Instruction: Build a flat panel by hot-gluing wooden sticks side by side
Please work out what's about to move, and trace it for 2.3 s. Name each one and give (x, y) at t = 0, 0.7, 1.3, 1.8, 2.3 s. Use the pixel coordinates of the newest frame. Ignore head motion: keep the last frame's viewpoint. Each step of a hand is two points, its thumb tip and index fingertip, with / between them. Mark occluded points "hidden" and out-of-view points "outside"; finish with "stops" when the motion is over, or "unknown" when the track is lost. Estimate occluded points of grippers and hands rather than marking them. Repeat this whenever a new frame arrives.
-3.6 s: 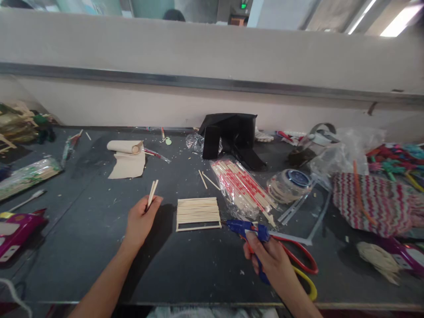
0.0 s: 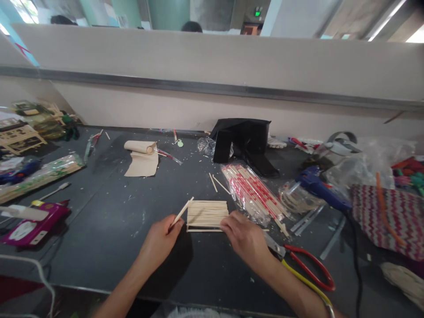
right hand: (224, 224)/(224, 230) (223, 224)/(224, 229) (224, 224)/(223, 228) (238, 230)/(234, 231) (235, 230)/(230, 230)

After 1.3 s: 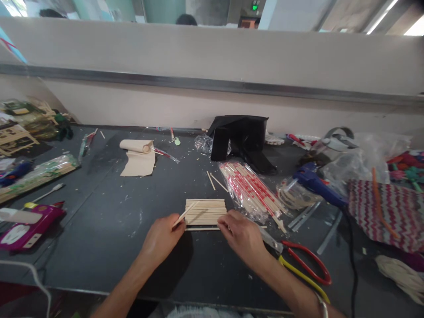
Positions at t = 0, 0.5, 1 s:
right hand: (222, 222)/(222, 227) (236, 228)/(232, 229) (234, 228)/(229, 228)

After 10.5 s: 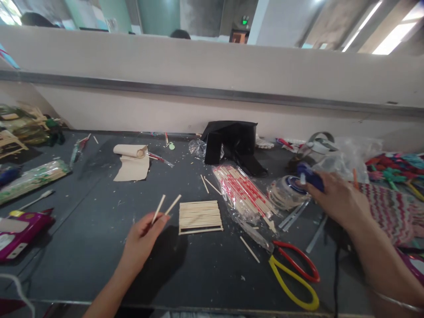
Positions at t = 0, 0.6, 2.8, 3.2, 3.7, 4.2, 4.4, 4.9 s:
blue hot glue gun: (310, 178) (301, 184) stops
thin wooden stick: (158, 211) (184, 239) (178, 224) (171, 217) (177, 202) hidden hidden hidden
thin wooden stick: (170, 208) (208, 236) (201, 228) (200, 227) (200, 227) hidden hidden hidden
left hand: (167, 217)/(168, 220) (196, 245)/(198, 247) (177, 231)/(178, 239) (173, 222)/(169, 233) (179, 218)/(179, 201) (192, 225)/(196, 208) (192, 225)/(196, 209) (189, 222)/(193, 208)
right hand: (302, 180)/(307, 177) (230, 233)/(223, 225) (226, 229)/(225, 232) (225, 227)/(225, 220) (222, 224)/(220, 222) (220, 221)/(220, 222) (219, 220)/(220, 223) (225, 220)/(223, 221)

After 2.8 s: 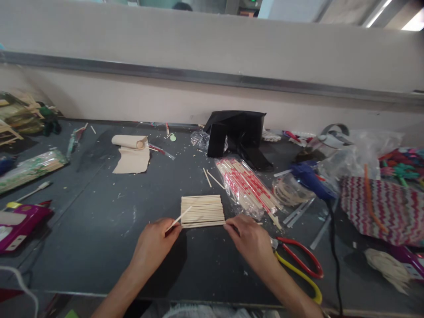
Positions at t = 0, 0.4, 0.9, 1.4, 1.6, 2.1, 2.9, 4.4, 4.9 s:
thin wooden stick: (179, 218) (171, 210) (176, 195) hidden hidden hidden hidden hidden hidden
left hand: (179, 226)/(179, 233) (174, 217)/(170, 228) (180, 212)/(180, 195) (194, 220)/(198, 202) (194, 220)/(198, 203) (190, 217)/(195, 202) (187, 233)/(193, 208) (186, 225)/(193, 207) (197, 229)/(200, 202)
right hand: (229, 224)/(228, 227) (228, 222)/(228, 215) (225, 219)/(223, 217) (222, 216)/(223, 218) (222, 215)/(222, 218) (228, 216)/(226, 217) (222, 225)/(225, 222) (224, 222)/(226, 220) (225, 223)/(225, 218)

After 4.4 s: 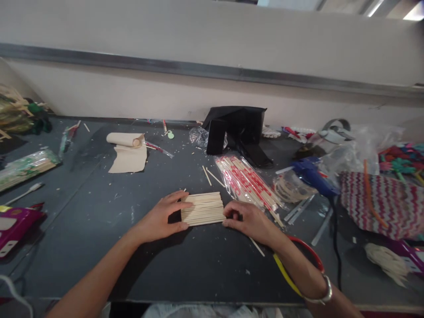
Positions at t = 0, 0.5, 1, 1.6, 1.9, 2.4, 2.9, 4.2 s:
left hand: (187, 225)/(193, 206) (198, 229)/(201, 201) (205, 226)/(209, 203) (205, 225)/(208, 202) (202, 226)/(207, 211) (189, 226)/(193, 223) (187, 230)/(192, 228) (192, 234)/(194, 236)
right hand: (225, 221)/(228, 219) (226, 222)/(226, 217) (222, 218)/(225, 220) (265, 197)/(260, 199) (248, 219)/(240, 216) (231, 222)/(229, 225) (230, 222)/(231, 226) (233, 220)/(234, 224)

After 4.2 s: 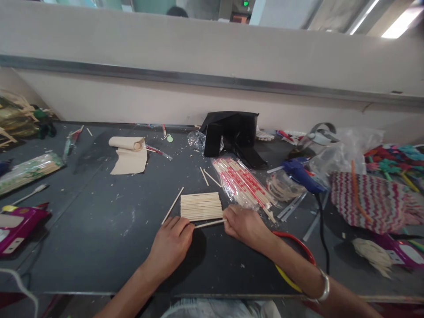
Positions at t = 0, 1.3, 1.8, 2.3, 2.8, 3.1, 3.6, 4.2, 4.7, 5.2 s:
blue hot glue gun: (302, 176) hidden (208, 232) (206, 232) (205, 232) (206, 232) (243, 237) (256, 248) stops
thin wooden stick: (207, 224) (169, 205) (171, 208) (171, 208) (170, 208) (170, 209) (168, 206) stops
left hand: (190, 231)/(192, 233) (174, 231)/(178, 225) (174, 231)/(178, 231) (174, 231)/(178, 231) (174, 231)/(178, 231) (174, 231)/(178, 231) (173, 230)/(177, 227) stops

